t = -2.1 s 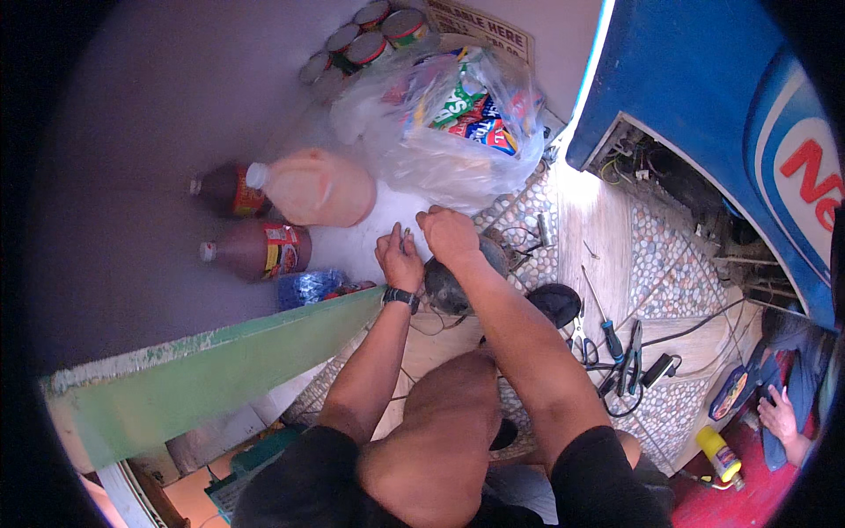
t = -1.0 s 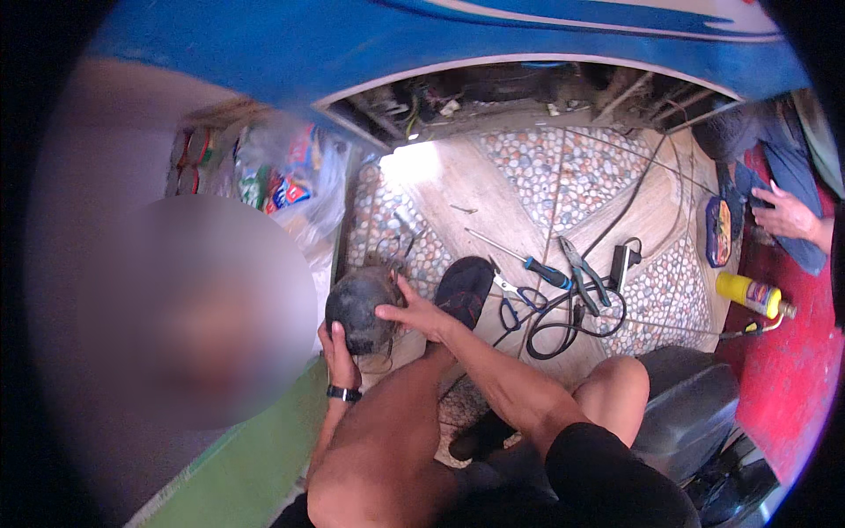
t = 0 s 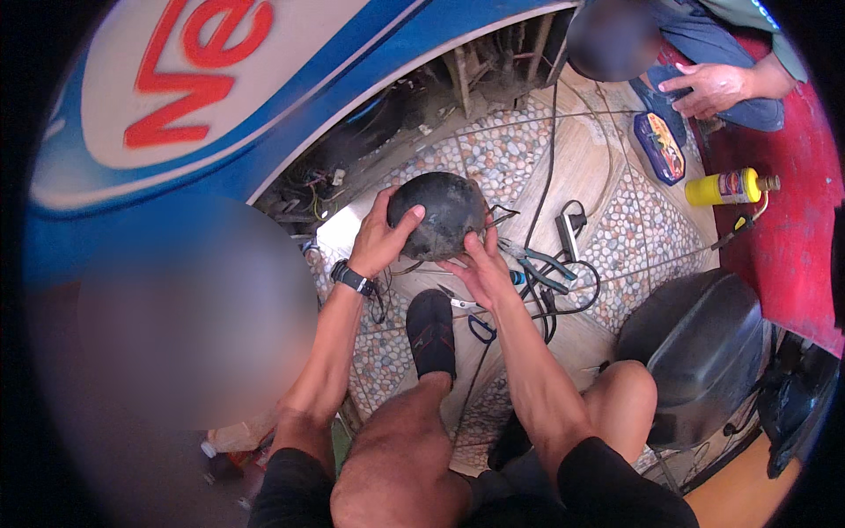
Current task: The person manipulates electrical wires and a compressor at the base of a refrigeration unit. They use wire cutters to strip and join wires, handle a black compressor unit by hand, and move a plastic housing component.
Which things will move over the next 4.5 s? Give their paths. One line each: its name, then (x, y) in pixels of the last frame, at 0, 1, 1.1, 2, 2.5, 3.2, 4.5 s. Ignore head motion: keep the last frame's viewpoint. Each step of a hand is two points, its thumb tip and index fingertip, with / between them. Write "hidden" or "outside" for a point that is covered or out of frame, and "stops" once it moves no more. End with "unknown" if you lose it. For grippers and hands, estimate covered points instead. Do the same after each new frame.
green-handled cutting pliers: (532, 263) (524, 254) (524, 257) (492, 257) (492, 249) (479, 265) (548, 186)
left hand: (419, 209)/(399, 190) (451, 196)/(431, 173) (454, 196)/(435, 172) (453, 198)/(437, 173) (455, 198)/(439, 174) (447, 198)/(431, 176) (467, 208)/(444, 174)
right hand: (472, 233)/(483, 213) (539, 272)/(543, 253) (541, 276)/(543, 259) (482, 283)/(491, 285) (475, 269)/(489, 270) (449, 279)/(480, 278) (571, 196)/(568, 179)

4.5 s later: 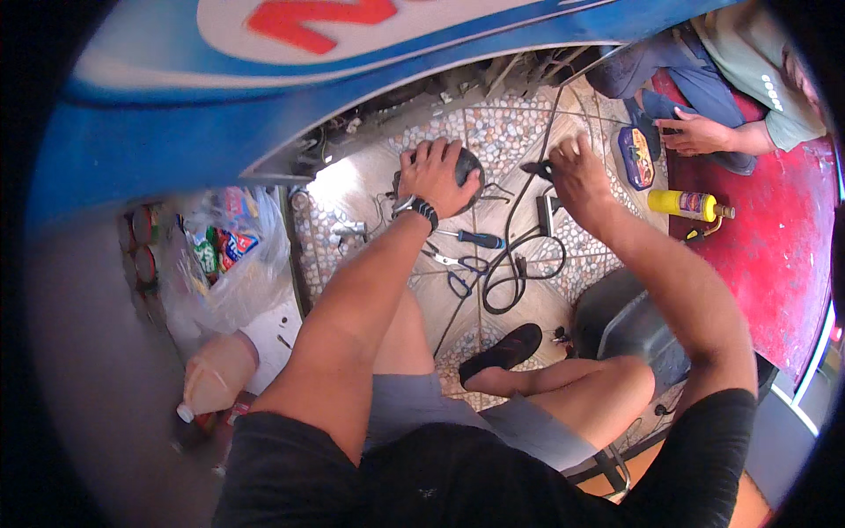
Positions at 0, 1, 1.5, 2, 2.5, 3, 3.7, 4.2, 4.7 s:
black round compressor: (448, 178) (453, 190) (454, 208) (457, 208) (455, 198) (455, 181) (454, 175) stops
green-handled cutting pliers: (544, 170) (489, 228) (479, 234) (483, 239) (487, 241) (503, 243) (482, 274) stops
left hand: (473, 175)/(456, 142) (473, 189)/(459, 154) (473, 222)/(462, 183) (470, 222)/(463, 181) (468, 216)/(461, 172) (469, 187)/(461, 146) (475, 172)/(463, 138) stops
right hand: (563, 182)/(561, 168) (476, 256)/(485, 244) (461, 266)/(478, 250) (467, 271)/(478, 251) (476, 260)/(472, 241) (489, 226)/(480, 230) (488, 297)/(495, 281) (511, 211)/(506, 193) (515, 204)/(502, 189)

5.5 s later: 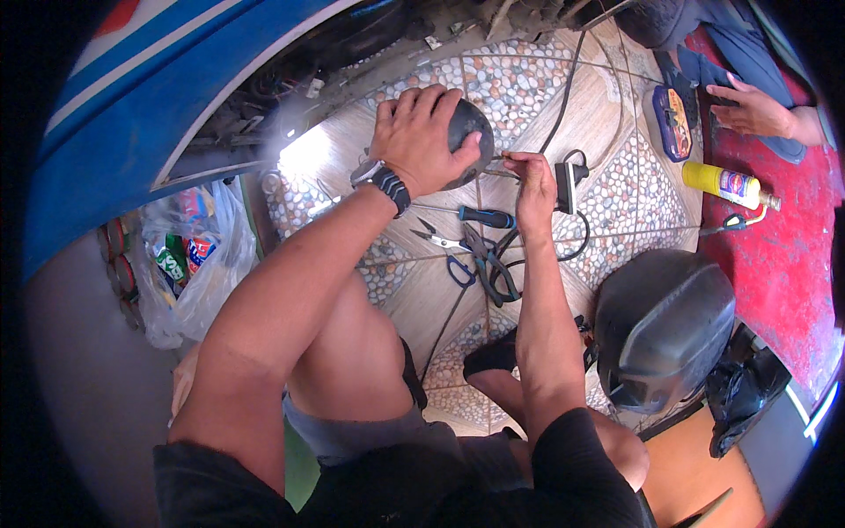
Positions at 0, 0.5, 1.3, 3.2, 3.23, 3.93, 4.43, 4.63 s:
left hand: (471, 137)/(456, 92) (474, 139)/(457, 92) (472, 137)/(457, 92) (485, 148)/(469, 95) stops
right hand: (536, 158)/(512, 156) (535, 156)/(504, 155) (536, 154)/(507, 151) (498, 160)/(501, 159) (496, 162)/(501, 160) (479, 186)/(502, 167) (477, 260)/(495, 229) (478, 286)/(495, 257)

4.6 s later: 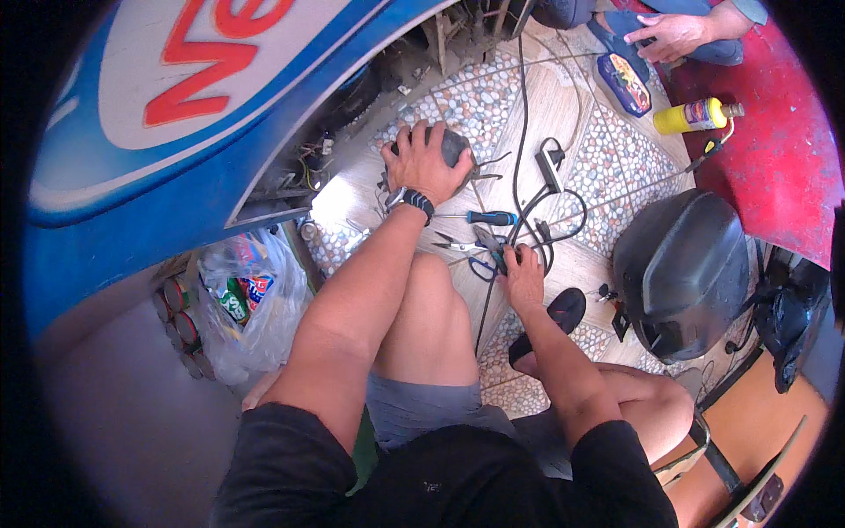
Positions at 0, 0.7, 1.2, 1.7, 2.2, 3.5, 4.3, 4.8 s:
green-handled cutting pliers: (495, 248) (484, 231) (488, 226) (486, 219) (480, 207) (489, 264) (490, 272) (490, 272)
left hand: (464, 152)/(440, 122) (471, 167)/(448, 134) (474, 173)/(451, 141) (471, 175)/(449, 142) (468, 170)/(444, 137) (464, 153)/(440, 124) stops
right hand: (503, 277)/(510, 247) (478, 239)/(479, 240) (474, 236)/(478, 221) (461, 238)/(463, 246) (449, 237)/(450, 238) (499, 279)/(512, 255) (507, 180)/(519, 186) (504, 184)/(519, 185)

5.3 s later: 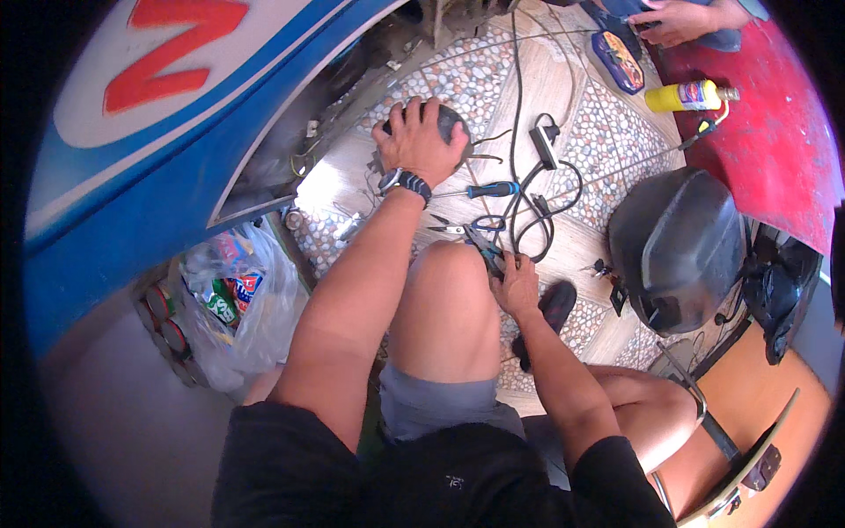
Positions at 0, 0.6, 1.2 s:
green-handled cutting pliers: (487, 252) (504, 257) (504, 257)
left hand: (453, 128)/(432, 101) (452, 166)/(439, 99) (426, 170)/(425, 94)
right hand: (497, 276)/(508, 250) (467, 244)/(458, 223) (456, 245)/(456, 230)

